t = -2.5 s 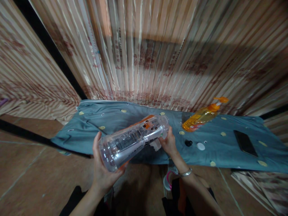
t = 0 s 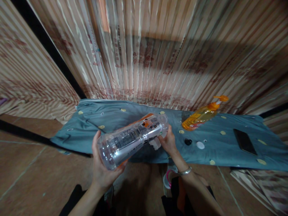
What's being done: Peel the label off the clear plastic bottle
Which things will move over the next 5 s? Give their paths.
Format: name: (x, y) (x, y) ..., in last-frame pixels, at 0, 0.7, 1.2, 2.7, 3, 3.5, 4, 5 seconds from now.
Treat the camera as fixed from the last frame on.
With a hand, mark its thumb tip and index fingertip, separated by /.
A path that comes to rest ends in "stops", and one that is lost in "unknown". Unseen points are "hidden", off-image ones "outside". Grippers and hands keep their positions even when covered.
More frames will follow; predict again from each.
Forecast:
left hand: (126, 158)/(97, 131) (125, 159)/(99, 132) (125, 157)/(98, 131) (126, 159)/(99, 131) (127, 158)/(99, 131) (126, 158)/(99, 131) (125, 158)/(100, 132) (131, 157)/(105, 132)

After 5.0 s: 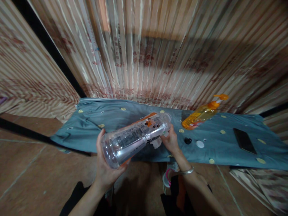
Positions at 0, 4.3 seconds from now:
clear plastic bottle with label: (135, 139) (135, 145)
left hand: (131, 155)/(105, 130) (134, 167)/(103, 138)

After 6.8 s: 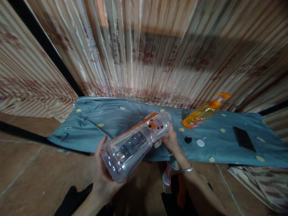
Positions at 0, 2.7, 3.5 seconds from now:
left hand: (114, 150)/(101, 137) (129, 158)/(104, 137) (124, 154)/(106, 137)

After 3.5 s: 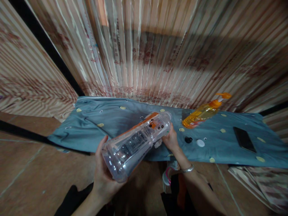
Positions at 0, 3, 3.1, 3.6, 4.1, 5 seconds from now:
clear plastic bottle with label: (136, 144) (136, 144) (136, 144) (136, 144) (136, 143) (142, 133)
left hand: (125, 154)/(106, 137) (138, 167)/(106, 138) stops

